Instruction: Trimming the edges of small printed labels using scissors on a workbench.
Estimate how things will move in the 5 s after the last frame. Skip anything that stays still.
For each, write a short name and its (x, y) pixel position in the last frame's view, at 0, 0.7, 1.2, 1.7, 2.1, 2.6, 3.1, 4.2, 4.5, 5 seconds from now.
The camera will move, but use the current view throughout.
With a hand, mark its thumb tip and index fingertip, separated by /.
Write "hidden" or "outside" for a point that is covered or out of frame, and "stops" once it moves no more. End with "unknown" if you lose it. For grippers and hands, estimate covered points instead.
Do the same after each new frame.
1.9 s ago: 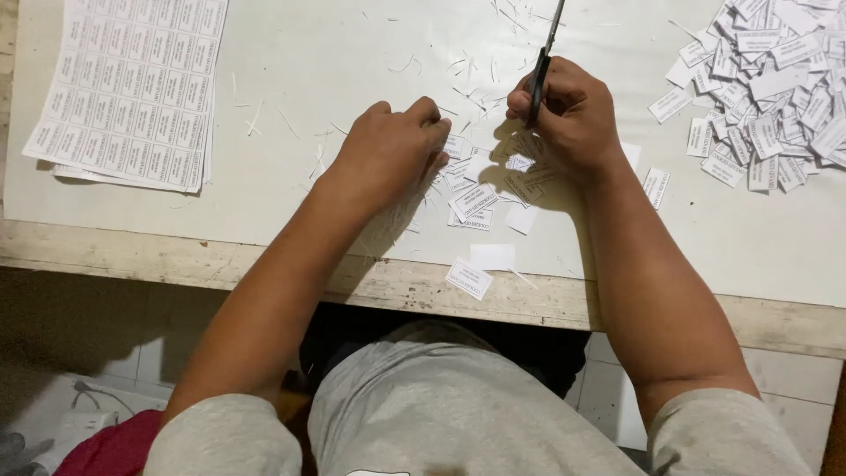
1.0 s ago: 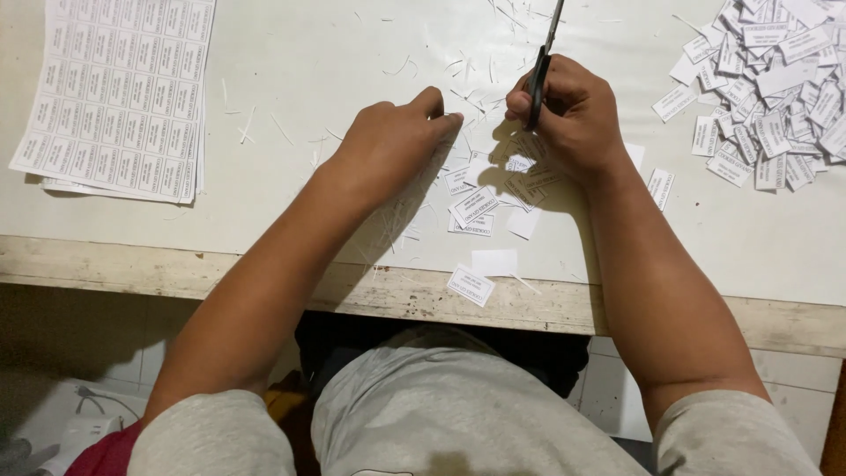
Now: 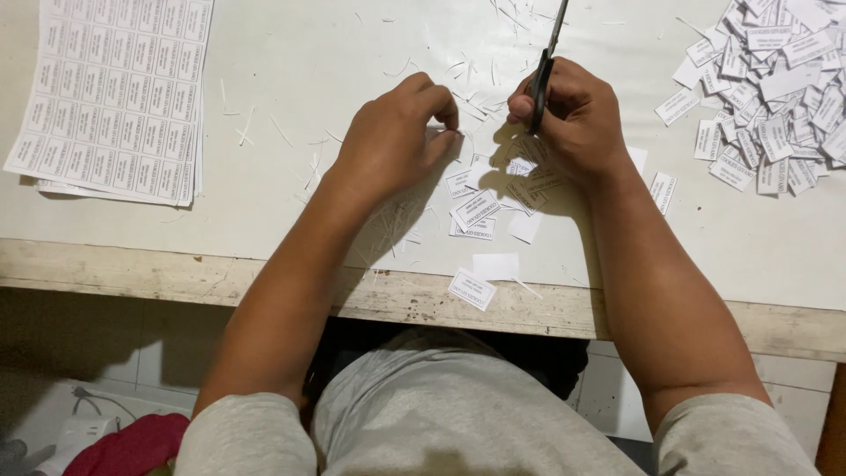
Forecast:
black-handled scissors: (546, 63) (521, 104) (579, 78) (576, 77) (533, 109) (513, 119) stops
small printed paper label: (448, 139) (499, 39) (513, 54) (501, 57) (475, 45) (476, 51) (471, 67) (475, 66) (474, 66) (476, 73)
left hand: (448, 138)/(448, 130) (480, 57)/(473, 38) (503, 67)/(497, 57) (496, 69)/(489, 66) (477, 69)/(469, 58) (475, 72)/(460, 82) (480, 78)/(486, 65) (491, 76)/(483, 61) (480, 72)/(480, 64) (482, 76)/(483, 81)
right hand: (511, 99)/(514, 116) (490, 155)/(497, 145) (524, 97)/(532, 83) (520, 106)/(522, 102) (493, 149)/(503, 133) (484, 168)/(490, 155) (486, 172)/(491, 149) (482, 178)/(496, 156) stops

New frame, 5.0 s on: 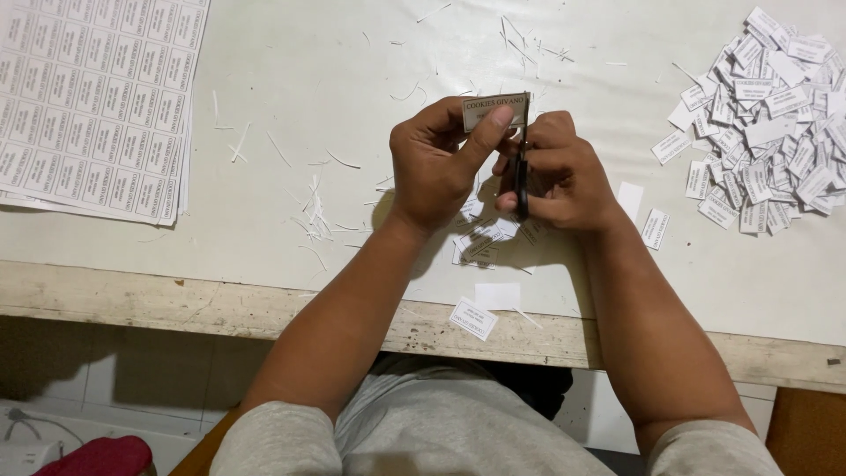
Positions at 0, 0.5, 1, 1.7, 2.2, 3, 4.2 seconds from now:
small printed paper label: (496, 112) (497, 115) (495, 91) (500, 82) (512, 89) (515, 94) (526, 110)
left hand: (504, 117)/(503, 121) (504, 116)/(504, 123) (491, 101)/(490, 113) (495, 106)/(490, 92) (504, 113)/(495, 99) (511, 116)/(500, 101) (521, 126)/(510, 107)

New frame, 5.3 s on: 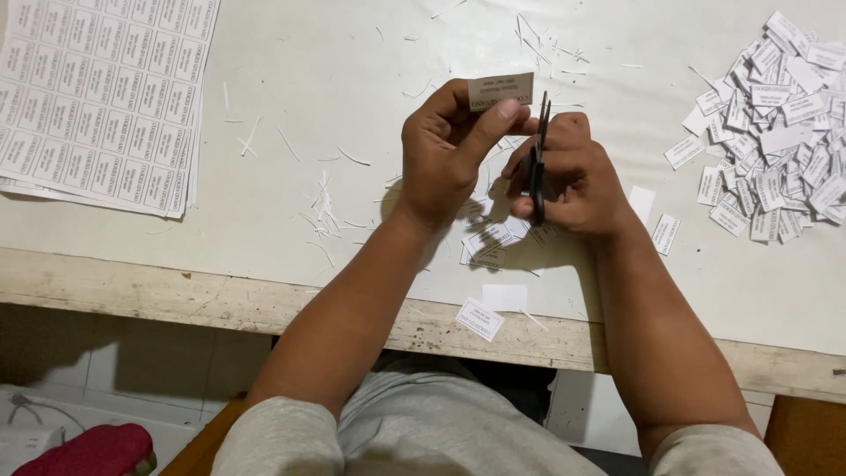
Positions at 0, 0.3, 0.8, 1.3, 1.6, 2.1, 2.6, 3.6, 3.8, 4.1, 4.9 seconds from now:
black-handled scissors: (539, 153) (540, 156) (541, 156) (541, 152) (542, 149) (561, 134) (556, 135) (542, 153) (537, 156) (538, 159) (534, 153)
small printed paper label: (501, 91) (515, 102) (519, 105) (517, 107) (519, 112) (503, 100) (537, 112) (512, 90) (513, 90) stops
left hand: (512, 110)/(510, 110) (524, 120)/(520, 113) (533, 123)/(526, 114) (533, 121)/(525, 112) (529, 127)/(523, 117) (484, 99)/(519, 117) (520, 122)/(514, 114) stops
right hand: (509, 209)/(515, 195) (508, 218)/(513, 195) (508, 220)/(514, 193) (506, 211)/(518, 195) (507, 200)/(521, 193) (521, 187)/(523, 185) (519, 181)/(520, 180) (513, 207)/(514, 192) (513, 212)/(516, 199) (512, 214)/(513, 198) (504, 202)/(512, 191)

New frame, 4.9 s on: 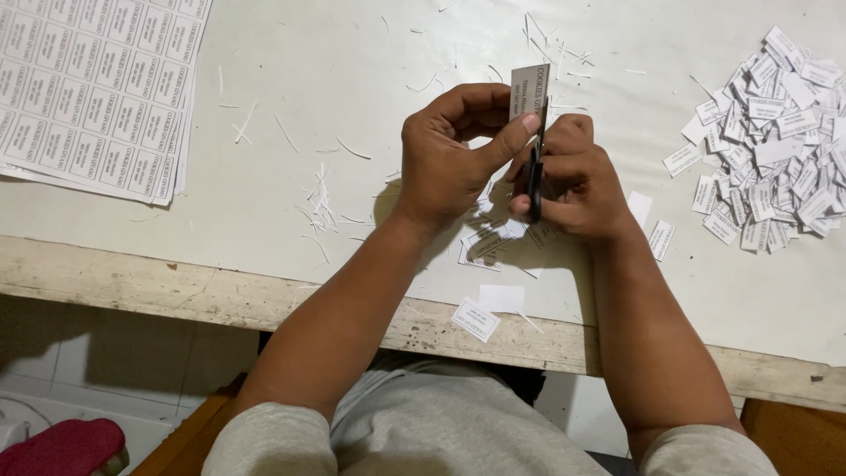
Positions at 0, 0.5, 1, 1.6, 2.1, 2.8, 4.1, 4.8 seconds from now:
black-handled scissors: (538, 155) (542, 154) (548, 155) (554, 148) (551, 127) (532, 97) (516, 165) (477, 165)
small printed paper label: (529, 95) (534, 105) (540, 116) (541, 117) (502, 47) (690, 221) stops
left hand: (533, 125)/(517, 99) (538, 136)/(527, 107) (543, 146)/(532, 112) (545, 146)/(531, 113) (513, 87)/(501, 63) (753, 140)/(773, 122) (621, 299)/(636, 302) (595, 204)/(620, 208)
right hand: (506, 203)/(514, 192) (511, 203)/(520, 194) (516, 203)/(522, 196) (521, 188)/(529, 188) (516, 163)/(526, 175) (596, 139)/(550, 125) (484, 202)/(519, 192) (463, 205)/(503, 194)

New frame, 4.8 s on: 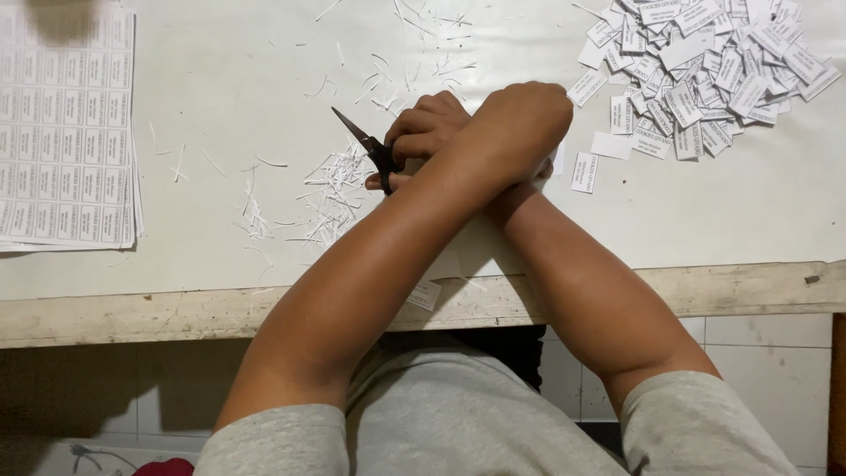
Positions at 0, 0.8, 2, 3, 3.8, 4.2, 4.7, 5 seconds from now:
black-handled scissors: (373, 147) (391, 125) (494, 39) (413, 106) (407, 121) stops
small printed paper label: (558, 159) hidden (374, 96) (338, 46) (356, 71) stops
left hand: (513, 155)/(533, 152) (521, 130)/(545, 151) (380, 105)/(338, 60) (330, 67)/(318, 49) (351, 90)/(330, 74) (349, 92)/(329, 73) (344, 89)/(353, 88) (341, 90)/(358, 96)
right hand: (372, 186)/(407, 168) (471, 131)/(457, 143) (479, 96)/(434, 87) (389, 163)/(403, 159) (390, 174)/(404, 171) stops

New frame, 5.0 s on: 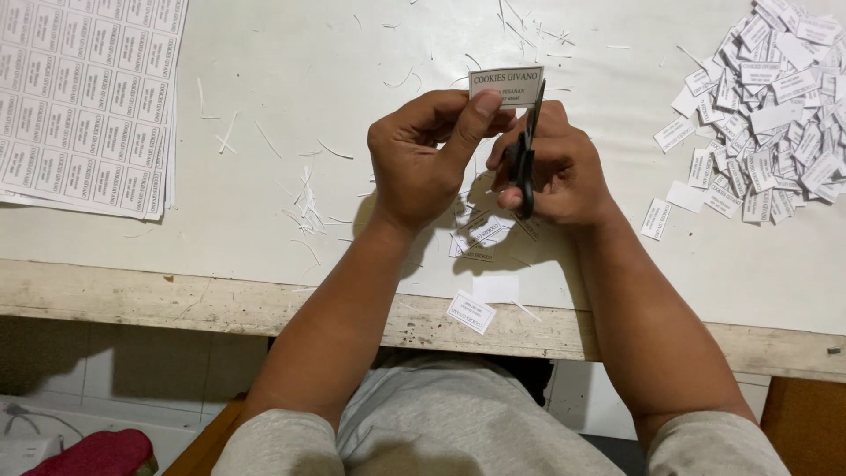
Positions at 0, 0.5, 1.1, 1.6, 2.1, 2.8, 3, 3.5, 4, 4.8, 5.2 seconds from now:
black-handled scissors: (526, 140) (526, 137) (535, 130) (530, 135) (522, 132) (505, 140) (506, 148) (511, 139) (513, 138) (520, 136) (523, 136)
small printed paper label: (506, 87) (505, 87) (504, 89) (511, 109) (490, 71) (480, 62) (493, 72) (499, 75) (504, 83) (515, 96) (517, 99)
left hand: (490, 105)/(496, 112) (492, 106)/(494, 114) (490, 104)/(490, 107) (497, 115)/(488, 102) (478, 92)/(468, 83) (471, 90)/(470, 95) (480, 99)/(480, 103) (487, 105)/(488, 106) (492, 109)/(491, 110) (501, 120)/(499, 122) (503, 122)/(499, 126)
right hand: (500, 199)/(497, 187) (496, 196)/(498, 181) (499, 184)/(501, 180) (495, 187)/(496, 177) (483, 178)/(492, 173) (477, 201)/(479, 177) (481, 210)/(480, 178) (480, 199)/(483, 176) (483, 195)/(484, 177) (493, 194)/(492, 177) (495, 190)/(492, 175)

